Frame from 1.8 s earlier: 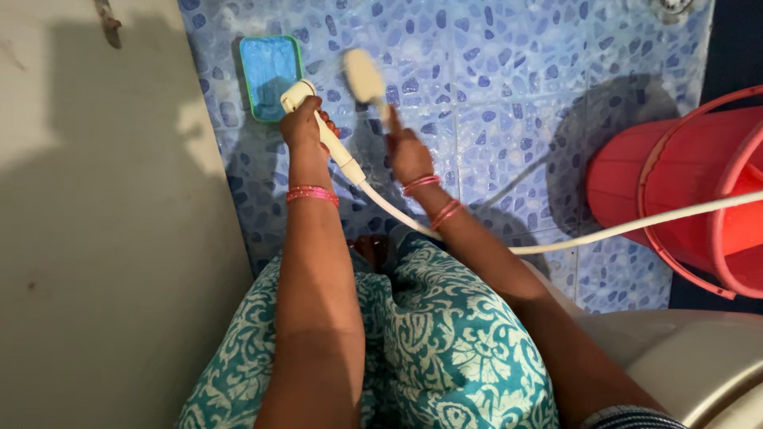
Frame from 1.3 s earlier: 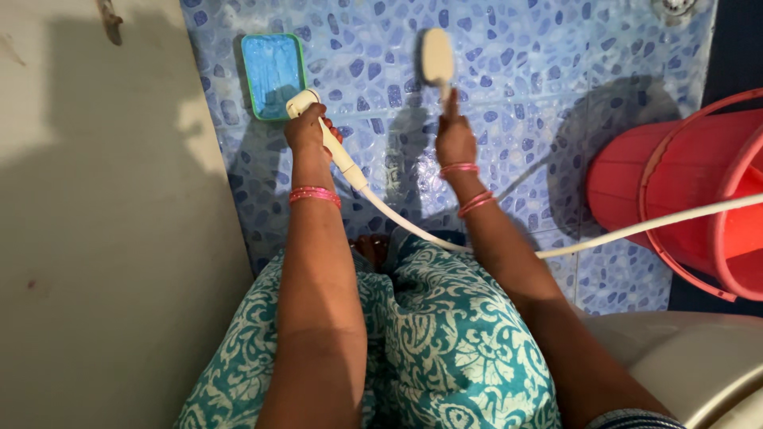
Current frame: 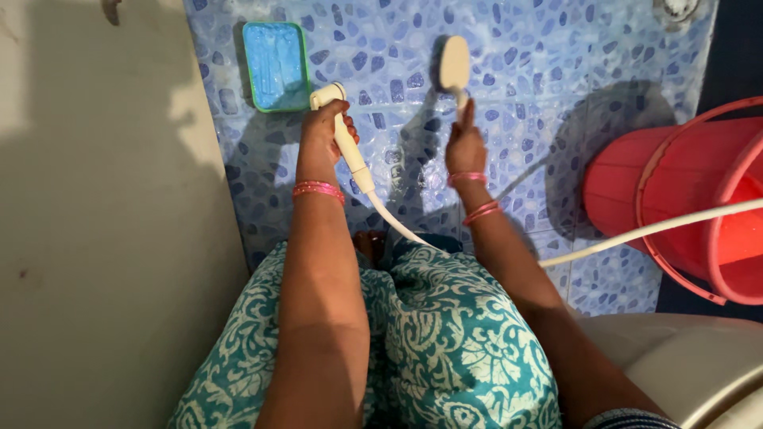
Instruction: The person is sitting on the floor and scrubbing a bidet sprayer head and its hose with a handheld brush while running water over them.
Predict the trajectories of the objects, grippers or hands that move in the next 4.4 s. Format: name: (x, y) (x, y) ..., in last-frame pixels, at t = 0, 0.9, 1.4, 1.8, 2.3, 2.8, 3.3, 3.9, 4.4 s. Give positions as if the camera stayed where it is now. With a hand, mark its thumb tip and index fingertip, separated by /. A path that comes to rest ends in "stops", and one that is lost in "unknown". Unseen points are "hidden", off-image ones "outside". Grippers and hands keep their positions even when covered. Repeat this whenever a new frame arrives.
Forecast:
cream bidet sprayer with hose: (345, 137) (350, 139) (343, 135) (340, 132) (340, 132) (363, 113) (359, 112) (350, 116) (366, 120)
cream scrub brush with pink handle: (459, 92) (375, 108) (464, 88) (381, 98) (428, 83) (412, 57) (412, 67) (409, 74) (413, 53)
left hand: (346, 103)/(344, 109) (353, 105)/(353, 111) (347, 102)/(344, 109) (343, 99)/(339, 106) (346, 98)/(342, 105) (374, 81)/(373, 83) (367, 81)/(369, 82) (357, 81)/(356, 83) (375, 87)/(375, 89)
right hand: (458, 124)/(477, 97) (396, 145)/(402, 113) (460, 121)/(481, 94) (396, 136)/(398, 103) (437, 111)/(452, 85) (462, 98)/(447, 68) (462, 100)/(449, 72) (460, 107)/(447, 73) (457, 97)/(449, 58)

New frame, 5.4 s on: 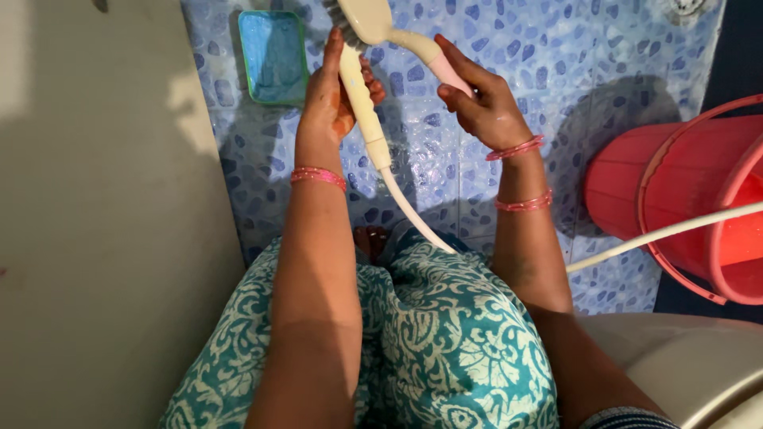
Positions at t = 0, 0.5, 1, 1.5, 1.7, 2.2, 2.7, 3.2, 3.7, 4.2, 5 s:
cream bidet sprayer with hose: (360, 98) (353, 91) (341, 87) (343, 92) (352, 95) (335, 97) (349, 104) (345, 97) (346, 102) (326, 90) (348, 109)
cream scrub brush with pink handle: (401, 38) (407, 40) (409, 59) (406, 59) (402, 44) (399, 59) (390, 44) (396, 24) (418, 16) (383, 65) (384, 73)
left hand: (331, 34)/(361, 67) (319, 21)/(353, 58) (297, 24)/(340, 57) (293, 30)/(343, 61) (304, 30)/(352, 65) (283, 33)/(328, 57) (308, 40)/(346, 73) (289, 36)/(340, 65) (288, 44)/(346, 71) (272, 36)/(317, 60) (294, 52)/(343, 72)
right hand: (439, 93)/(440, 40) (447, 95)/(449, 40) (463, 89)/(454, 52) (454, 94)/(433, 65) (446, 88)/(434, 53) (446, 102)/(445, 42) (423, 98)/(424, 44) (437, 75)/(437, 39) (438, 69)/(428, 53) (406, 105)/(402, 59) (406, 103)/(406, 58)

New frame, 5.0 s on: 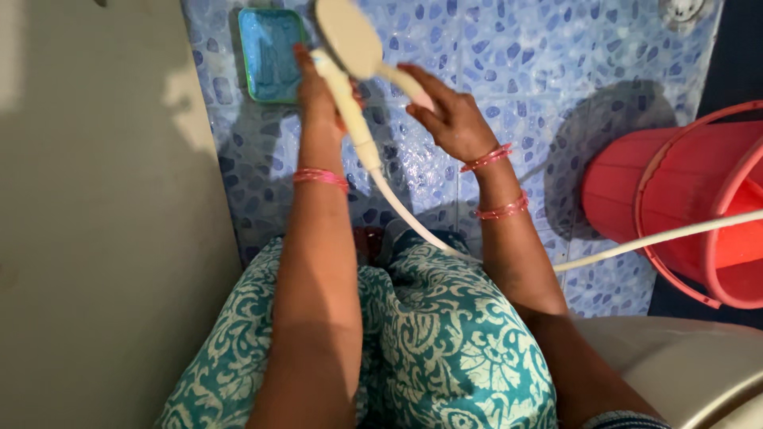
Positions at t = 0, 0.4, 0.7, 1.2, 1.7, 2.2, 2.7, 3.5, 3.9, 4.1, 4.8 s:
cream scrub brush with pink handle: (385, 70) (382, 70) (397, 52) (391, 55) (383, 72) (385, 59) (448, 75) (391, 54) (398, 51) (389, 77) (378, 50)
left hand: (293, 46)/(342, 67) (296, 62)/(338, 71) (319, 54)/(355, 66) (305, 70)/(345, 79) (298, 66)/(337, 71) (301, 59)/(338, 71) (293, 68)/(340, 90) (306, 54)/(350, 77) (304, 44)/(352, 75) (277, 42)/(328, 59) (290, 42)/(339, 72)
right hand: (407, 102)/(408, 56) (409, 98)/(405, 62) (428, 82)/(416, 56) (421, 85)/(414, 56) (408, 99)/(402, 66) (399, 93)/(402, 48) (449, 98)/(463, 82) (418, 88)/(416, 62) (429, 85)/(422, 59) (424, 96)/(417, 65) (409, 88)/(414, 52)

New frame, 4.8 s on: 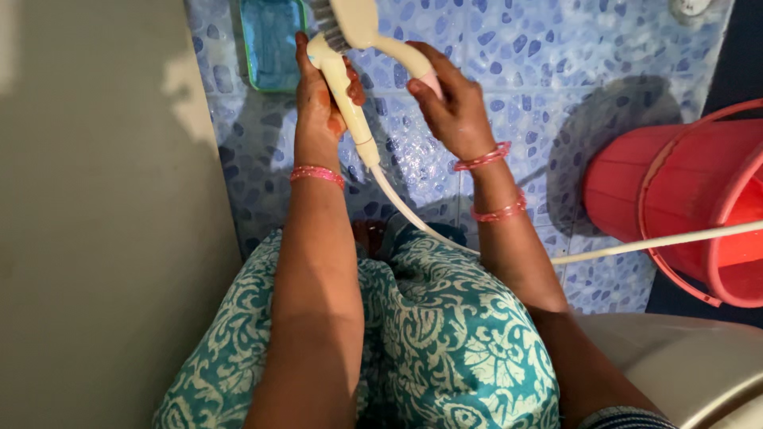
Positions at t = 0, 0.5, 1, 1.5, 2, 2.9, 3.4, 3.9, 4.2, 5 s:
cream bidet sprayer with hose: (346, 100) (344, 97) (346, 94) (346, 90) (340, 95) (351, 96) (348, 90) (346, 99) (351, 138) (344, 72)
cream scrub brush with pink handle: (383, 43) (394, 46) (406, 46) (400, 27) (399, 64) (421, 53) (416, 51) (400, 50) (303, 45) (460, 52)
left hand: (292, 33)/(341, 65) (290, 37)/(338, 66) (293, 34)/(343, 64) (292, 25)/(343, 59) (284, 36)/(332, 58) (319, 29)/(347, 53) (309, 24)/(341, 50) (308, 38)/(339, 59) (324, 97)/(348, 113) (294, 13)/(340, 28)
right hand: (414, 83)/(419, 46) (418, 83)/(427, 48) (425, 78)/(434, 42) (430, 76)/(436, 38) (427, 92)/(429, 51) (433, 89)/(446, 55) (430, 87)/(442, 55) (416, 84)/(429, 50) (330, 80)/(321, 44) (481, 74)/(477, 58)

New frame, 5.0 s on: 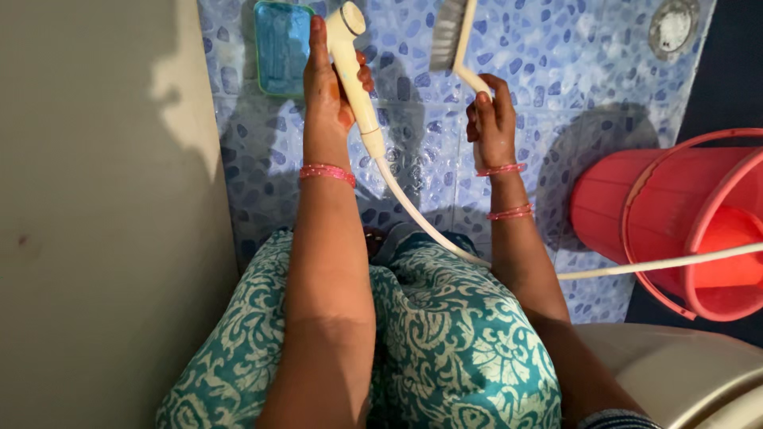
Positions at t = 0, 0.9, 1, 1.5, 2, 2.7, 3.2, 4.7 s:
cream bidet sprayer with hose: (353, 81) (362, 108) (361, 105) (368, 109) (354, 105) (357, 107) (369, 113) (356, 115)
cream scrub brush with pink handle: (461, 69) (424, 79) (428, 69) (421, 59) (445, 49) (414, 73) (420, 60) (406, 66)
left hand: (310, 23)/(351, 41) (332, 40)/(359, 69) (330, 41)/(356, 66) (340, 42)/(374, 71) (318, 30)/(362, 78) (318, 31)/(357, 80) (342, 40)/(373, 85) (303, 52)/(356, 87)
right hand: (480, 90)/(476, 76) (442, 86)/(445, 66) (445, 79)/(450, 63) (439, 66)/(443, 58) (469, 76)/(469, 47) (441, 88)/(432, 65) (446, 76)/(436, 53) (426, 84)/(421, 62)

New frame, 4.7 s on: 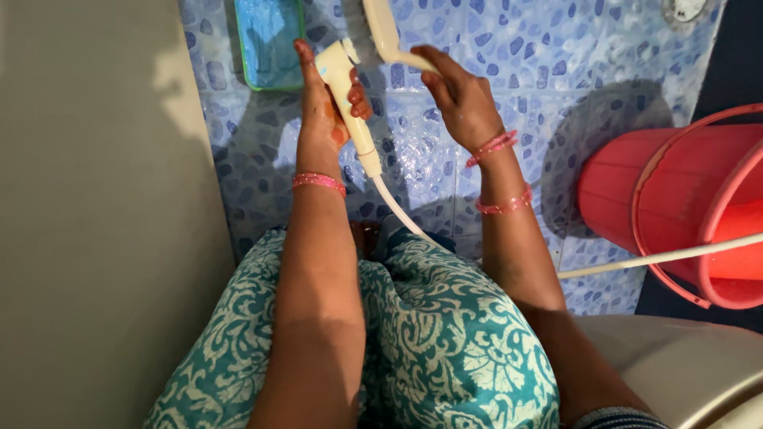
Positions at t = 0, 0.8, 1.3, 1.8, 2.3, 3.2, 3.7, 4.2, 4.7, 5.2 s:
cream bidet sprayer with hose: (349, 108) (348, 99) (335, 91) (354, 103) (357, 102) (364, 105) (361, 105) (347, 98) (360, 108) (359, 108)
cream scrub brush with pink handle: (401, 56) (404, 70) (402, 82) (411, 58) (420, 62) (416, 53) (409, 53) (405, 66) (406, 54) (433, 42)
left hand: (290, 42)/(349, 78) (289, 35)/(343, 68) (268, 31)/(326, 58) (313, 27)/(354, 66) (314, 28)/(356, 69) (325, 34)/(367, 74) (313, 31)/(362, 78) (293, 28)/(340, 60) (321, 34)/(361, 73) (310, 28)/(359, 80)
right hand: (422, 75)/(417, 50) (422, 87)/(417, 56) (419, 97)/(411, 67) (430, 74)/(424, 44) (441, 78)/(436, 49) (435, 67)/(433, 40) (435, 73)/(421, 50) (433, 83)/(424, 58) (428, 75)/(429, 46) (457, 71)/(452, 36)

